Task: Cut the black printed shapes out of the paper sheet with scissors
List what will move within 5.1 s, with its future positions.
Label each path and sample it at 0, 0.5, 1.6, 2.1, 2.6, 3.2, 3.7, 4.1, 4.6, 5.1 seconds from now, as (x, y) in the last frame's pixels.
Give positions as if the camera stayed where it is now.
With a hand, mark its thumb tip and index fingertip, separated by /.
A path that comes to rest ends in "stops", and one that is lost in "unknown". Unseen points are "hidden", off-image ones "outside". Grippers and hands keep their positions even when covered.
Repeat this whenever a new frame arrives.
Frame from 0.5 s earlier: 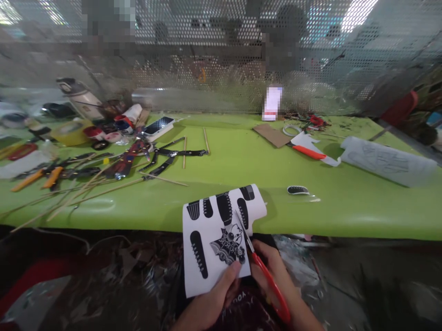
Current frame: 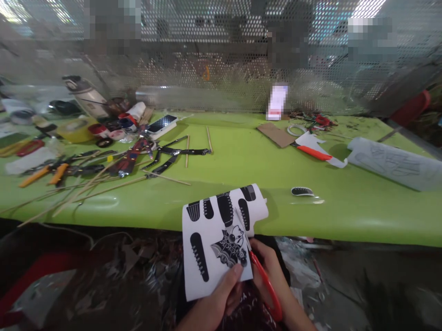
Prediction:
white paper sheet with black printed shapes: (218, 236) (217, 241) (229, 253) (231, 267) (230, 243) (239, 224) (228, 236) (231, 240) (231, 238) (231, 236)
scissors with red and yellow handles: (252, 256) (255, 263) (269, 296) outside outside (277, 276) (269, 277) (273, 277) (270, 276) (272, 272)
left hand: (239, 262)/(230, 298) (243, 269)/(238, 306) (245, 301)/(244, 330) outside/(227, 310) (172, 208)/(195, 207) (229, 215)/(205, 189) (217, 223)/(192, 203) (220, 227)/(194, 209) (218, 229)/(195, 208) (223, 228)/(200, 211)
right hand: (243, 257)/(237, 252) (239, 256)/(233, 248) (252, 288)/(245, 281) (257, 330)/(241, 288) outside/(256, 300) (266, 274)/(260, 265) (254, 273)/(245, 253) (257, 271)/(242, 250) (251, 267)/(241, 244) (259, 267)/(242, 235)

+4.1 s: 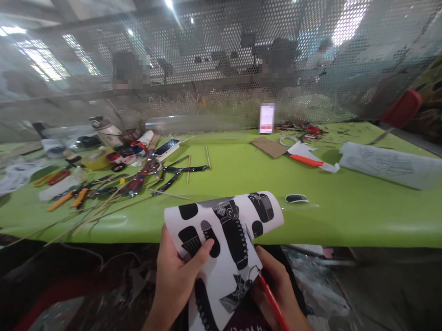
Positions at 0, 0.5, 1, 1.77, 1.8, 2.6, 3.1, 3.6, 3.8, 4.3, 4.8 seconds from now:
white paper sheet with black printed shapes: (222, 246) (223, 245) (222, 242) (224, 246) (224, 246) (206, 257) (217, 254) (210, 257) (207, 254) (212, 252) (209, 254)
scissors with red and yellow handles: (263, 281) (262, 281) (262, 276) (261, 265) (261, 265) (267, 279) (264, 282) (268, 284) (266, 283) (263, 280) (267, 281)
left hand: (211, 233)/(189, 219) (211, 236)/(190, 218) (214, 234)/(195, 220) (215, 238)/(195, 222) (214, 238)/(195, 221) (196, 245)/(184, 211) (206, 247)/(189, 220) (199, 245)/(188, 213) (193, 250)/(185, 211) (202, 247)/(187, 217) (198, 244)/(192, 209)
right hand: (247, 275)/(235, 257) (243, 273)/(235, 251) (248, 270)/(236, 243) (247, 268)/(247, 266) (246, 268)/(246, 263) (253, 281)/(250, 280) (248, 275)/(242, 283) (255, 288)/(253, 289) (254, 286)/(248, 277) (243, 271)/(241, 279) (253, 287)/(248, 270)

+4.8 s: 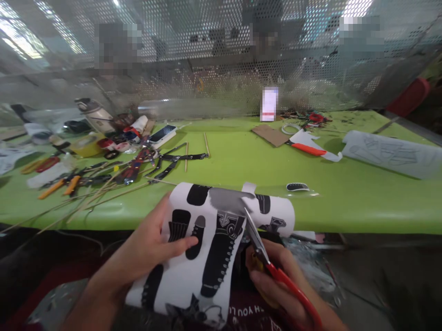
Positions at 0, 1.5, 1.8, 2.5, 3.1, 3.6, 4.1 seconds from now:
white paper sheet with black printed shapes: (211, 241) (199, 234) (202, 233) (201, 232) (195, 234) stops
left hand: (199, 231)/(192, 196) (189, 217)/(204, 171) (190, 218)/(203, 170) (190, 216)/(202, 168) (188, 216)/(205, 180) (187, 214)/(206, 176) (187, 214)/(207, 173)
right hand: (255, 272)/(249, 256) (254, 274)/(251, 263) (253, 270)/(250, 256) (251, 269)/(251, 257) (252, 268)/(255, 252) (252, 269)/(254, 249) (249, 271)/(250, 244)

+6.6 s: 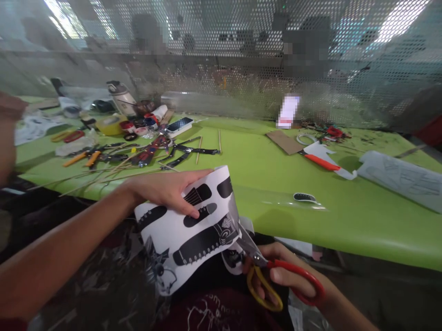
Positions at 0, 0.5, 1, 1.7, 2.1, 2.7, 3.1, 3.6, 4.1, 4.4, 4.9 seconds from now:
white paper sheet with black printed shapes: (195, 228) (194, 226) (198, 223) (196, 227) (193, 226) (198, 222) (197, 220) (197, 219) stops
scissors with red and yellow handles: (266, 265) (260, 265) (256, 264) (251, 265) (242, 259) (240, 253) (242, 251) (242, 250) (242, 248) stops
left hand: (196, 219)/(222, 180) (192, 217)/(224, 176) (192, 217)/(220, 181) (194, 216)/(221, 183) (194, 218)/(222, 181) (206, 201)/(207, 203) (208, 195)/(200, 203) (209, 193)/(200, 200) stops
right hand: (273, 271)/(247, 271) (267, 272)/(241, 279) (261, 271)/(239, 273) (250, 276)/(236, 273) (240, 265)/(226, 260) (228, 259)/(221, 244) (229, 254)/(224, 247) (230, 251)/(226, 248) stops

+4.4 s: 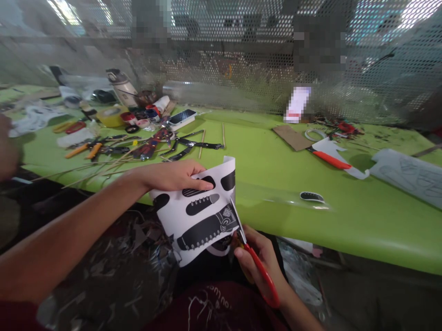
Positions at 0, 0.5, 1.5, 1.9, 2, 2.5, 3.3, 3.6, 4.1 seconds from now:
white paper sheet with black printed shapes: (200, 214) (199, 214) (191, 220) (213, 235) (220, 234) (265, 198) (262, 200) (266, 199) (260, 205)
scissors with red and yellow handles: (247, 247) (247, 247) (275, 267) (284, 206) (279, 207) (317, 223) (319, 229) (320, 268) (276, 254)
left hand: (215, 189)/(205, 195) (215, 190)/(204, 196) (201, 199)/(205, 196) (228, 212)/(223, 204) (234, 198)/(237, 192) (238, 192)/(239, 192) (249, 189)/(245, 191) (251, 189)/(248, 191) (243, 200)/(238, 203)
right hand: (234, 247)/(229, 245) (234, 250)/(229, 245) (273, 283)/(259, 264) (259, 211)/(261, 190) (253, 209)/(260, 195) (297, 210)/(304, 210) (303, 214)/(303, 203) (330, 275)/(300, 243) (279, 262)/(259, 237)

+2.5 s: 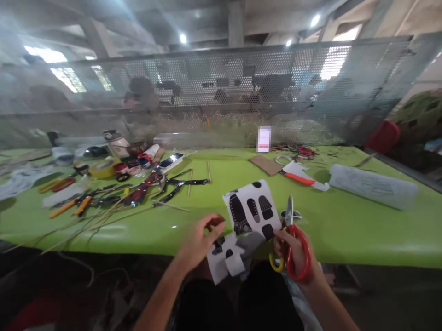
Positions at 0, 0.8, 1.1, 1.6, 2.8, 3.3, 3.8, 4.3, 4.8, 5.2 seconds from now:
white paper sheet with black printed shapes: (247, 221) (243, 222) (246, 222) (240, 227) (231, 233) (232, 234) (229, 225) (226, 228) (224, 230) (222, 230)
scissors with red and yellow handles: (291, 234) (290, 239) (297, 275) (262, 272) hidden hidden (250, 279) (247, 276) (243, 277) (241, 274)
left hand: (223, 220)/(224, 219) (230, 215)/(229, 218) (232, 215)/(231, 217) (225, 225)/(223, 229) (220, 237)/(215, 235) (220, 224)/(215, 223) (220, 226)/(215, 229) (216, 222)/(213, 237) (217, 226)/(215, 238) (219, 230)/(218, 238)
right hand: (272, 226)/(281, 226) (275, 228)/(277, 219) (301, 278)/(281, 257) (262, 277)/(247, 260) unknown

